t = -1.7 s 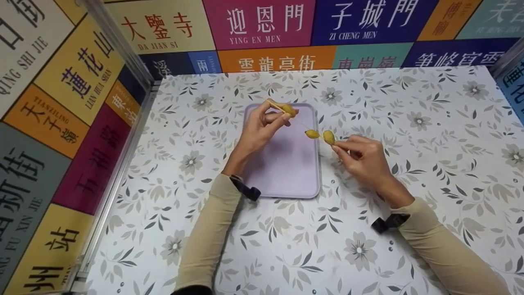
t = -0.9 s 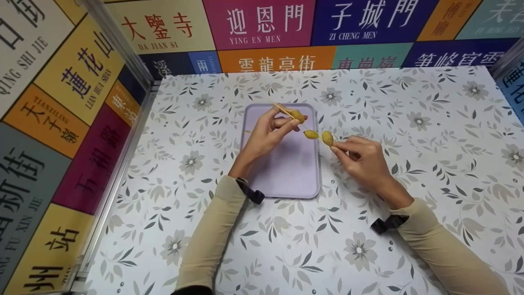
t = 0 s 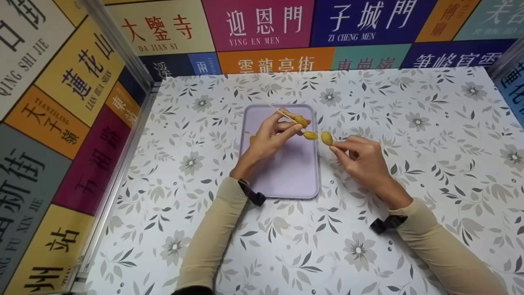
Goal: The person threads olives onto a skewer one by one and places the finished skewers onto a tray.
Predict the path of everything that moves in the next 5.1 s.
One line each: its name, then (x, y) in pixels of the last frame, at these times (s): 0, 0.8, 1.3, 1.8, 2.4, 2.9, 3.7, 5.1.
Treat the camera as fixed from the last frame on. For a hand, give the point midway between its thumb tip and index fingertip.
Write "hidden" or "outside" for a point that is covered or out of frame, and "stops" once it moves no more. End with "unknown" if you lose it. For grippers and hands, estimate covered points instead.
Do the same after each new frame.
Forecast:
green olive: hidden hidden hidden (260, 136) (261, 133) (261, 119) (256, 107) (271, 120)
left hand: (305, 121) (306, 121) (286, 113) (265, 123) (268, 128) (266, 114) (260, 101) (274, 116)

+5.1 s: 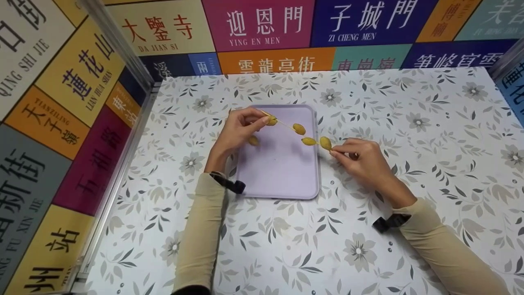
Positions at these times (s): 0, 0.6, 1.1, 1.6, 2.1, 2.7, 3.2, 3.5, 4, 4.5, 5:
green olive: (299, 129) (299, 129) (298, 130) (298, 128) (302, 120) (303, 119) (303, 120) (302, 120) (301, 122) (299, 124) (298, 127)
green olive: (271, 120) (277, 125) (279, 128) (280, 126) (283, 117) (284, 115) (283, 116) (283, 117) (281, 119) (280, 122) (279, 124)
green olive: (253, 141) (253, 141) (253, 141) (253, 141) (253, 141) (255, 138) (256, 133) (258, 125) (261, 113) (258, 111) (259, 109)
left hand: (274, 116) (280, 120) (283, 122) (282, 120) (275, 119) (259, 136) (262, 131) (265, 122) (266, 110) (264, 109) (266, 105)

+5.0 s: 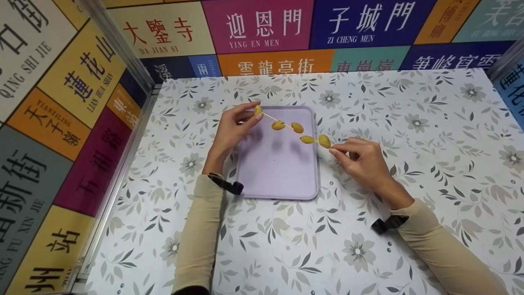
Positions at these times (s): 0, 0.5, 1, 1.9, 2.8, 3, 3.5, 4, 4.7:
green olive: (258, 111) (254, 111) (255, 113) (261, 109) (266, 112) (267, 112) (268, 113) (269, 114) (273, 113)
left hand: (266, 106) (260, 105) (259, 105) (265, 104) (269, 107) (270, 108) (272, 108) (273, 110) (276, 108)
right hand: (335, 147) (334, 147) (335, 148) (334, 148) (334, 149) (334, 149) (334, 149) (334, 148) (326, 163)

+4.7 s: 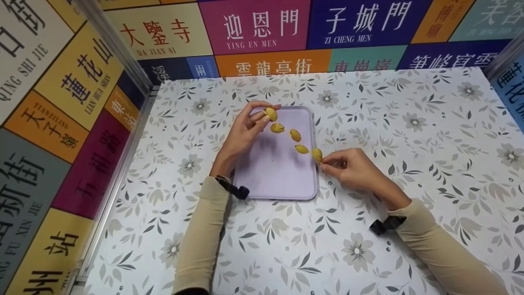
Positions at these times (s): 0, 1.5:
wooden skewer with olives: (298, 142) (278, 143)
green olive: (296, 135) (280, 139)
left hand: (274, 109) (246, 123)
right hand: (325, 163) (285, 166)

